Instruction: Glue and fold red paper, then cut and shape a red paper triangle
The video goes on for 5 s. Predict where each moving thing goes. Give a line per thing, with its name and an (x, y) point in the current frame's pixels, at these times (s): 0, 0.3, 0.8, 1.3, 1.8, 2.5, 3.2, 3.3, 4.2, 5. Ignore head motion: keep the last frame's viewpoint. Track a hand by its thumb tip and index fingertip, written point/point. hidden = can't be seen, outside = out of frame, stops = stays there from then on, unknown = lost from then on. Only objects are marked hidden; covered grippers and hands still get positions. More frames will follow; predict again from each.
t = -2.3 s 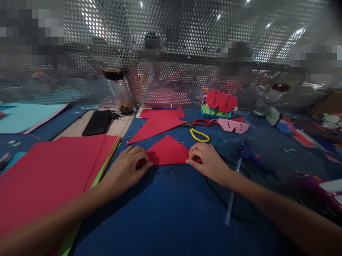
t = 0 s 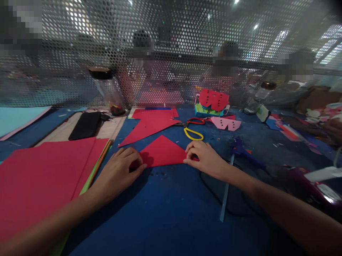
left hand: (146, 163)/(141, 166) (146, 164)/(141, 166) (146, 164)/(140, 167) (146, 164)/(141, 166) (148, 166)/(154, 166) (162, 162)/(158, 165) (162, 162)/(157, 165) (162, 162)/(157, 165) (162, 162)/(157, 165) (163, 161)/(162, 162)
right hand: (185, 161)/(190, 162) (185, 161)/(190, 162) (188, 161)/(190, 162) (188, 161)/(191, 163) (189, 160)/(192, 162) (190, 160)/(192, 162) (190, 160)/(192, 160) (189, 160)/(193, 160) (193, 160)/(196, 159) (199, 160)/(197, 159)

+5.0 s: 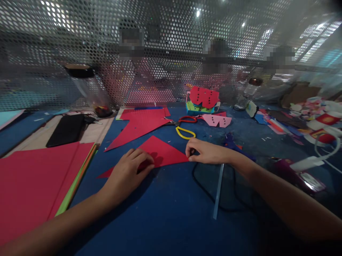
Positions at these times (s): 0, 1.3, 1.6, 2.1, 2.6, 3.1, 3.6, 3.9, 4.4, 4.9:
folded red paper triangle: (157, 153) (154, 153) (153, 153) (152, 154) (151, 155) stops
left hand: (154, 163)/(153, 164) (149, 165)/(147, 167) (148, 166)/(144, 169) (140, 168)/(136, 171) (136, 167)/(130, 171) (130, 168)/(125, 172) (125, 169)/(120, 172) (121, 171)/(118, 174) (113, 172)/(115, 175) (116, 171)/(113, 174)
right hand: (191, 159)/(189, 158) (160, 166)/(166, 164) stops

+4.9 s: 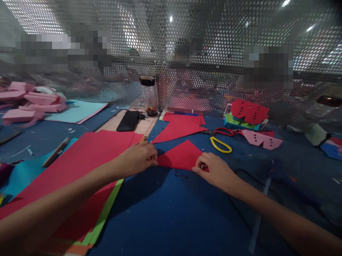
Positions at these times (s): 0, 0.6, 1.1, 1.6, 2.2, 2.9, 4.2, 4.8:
left hand: (157, 161)/(154, 163) (154, 161)/(151, 162) (154, 160)/(150, 163) (154, 162)/(149, 162) (163, 165)/(167, 164) (178, 165)/(175, 165) (179, 166)/(190, 170) (179, 166)/(190, 171)

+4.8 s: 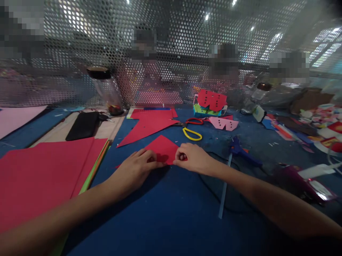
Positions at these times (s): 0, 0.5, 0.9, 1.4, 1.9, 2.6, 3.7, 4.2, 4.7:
right hand: (175, 162)/(179, 162) (176, 161)/(180, 161) (177, 159)/(179, 161) (178, 160)/(180, 161) (177, 162)/(180, 161) (176, 162)/(181, 161) (181, 159)/(182, 160) (183, 160)/(184, 160) (183, 162)/(185, 161)

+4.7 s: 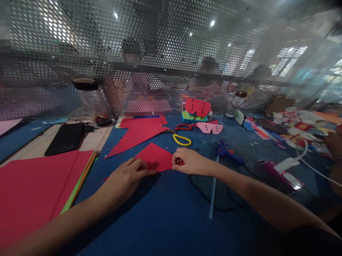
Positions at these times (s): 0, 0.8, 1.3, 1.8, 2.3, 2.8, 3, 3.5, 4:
left hand: (145, 173)/(157, 173) (144, 173)/(157, 172) (145, 173)/(157, 172) (145, 174)/(158, 171) (146, 174)/(158, 171) (146, 174)/(156, 172) (146, 172)/(154, 169) (143, 173)/(140, 174) (138, 173)/(133, 176)
right hand: (174, 168)/(176, 166) (180, 166)/(182, 165) (184, 166)/(187, 165) (186, 165)/(190, 164) (192, 163)/(191, 163) (166, 167)/(165, 165) (159, 170)/(160, 168) stops

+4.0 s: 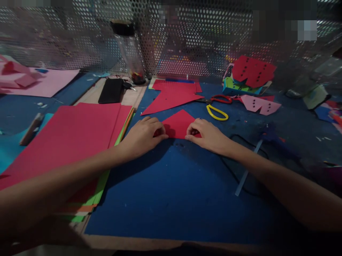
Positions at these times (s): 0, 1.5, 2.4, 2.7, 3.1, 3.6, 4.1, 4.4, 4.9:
left hand: (168, 134)/(164, 135) (149, 134)/(144, 132) (147, 132)/(149, 131) (164, 134)/(160, 134) (163, 133)/(165, 133) (162, 138)/(179, 136) (160, 138)/(179, 137) stops
right hand: (186, 136)/(190, 135) (186, 135)/(190, 136) (186, 136)/(190, 136) (186, 136)/(190, 136) (183, 136)/(190, 135) (183, 136)/(189, 135) (190, 136)/(191, 135) (196, 136)/(196, 136) (204, 137)/(204, 136)

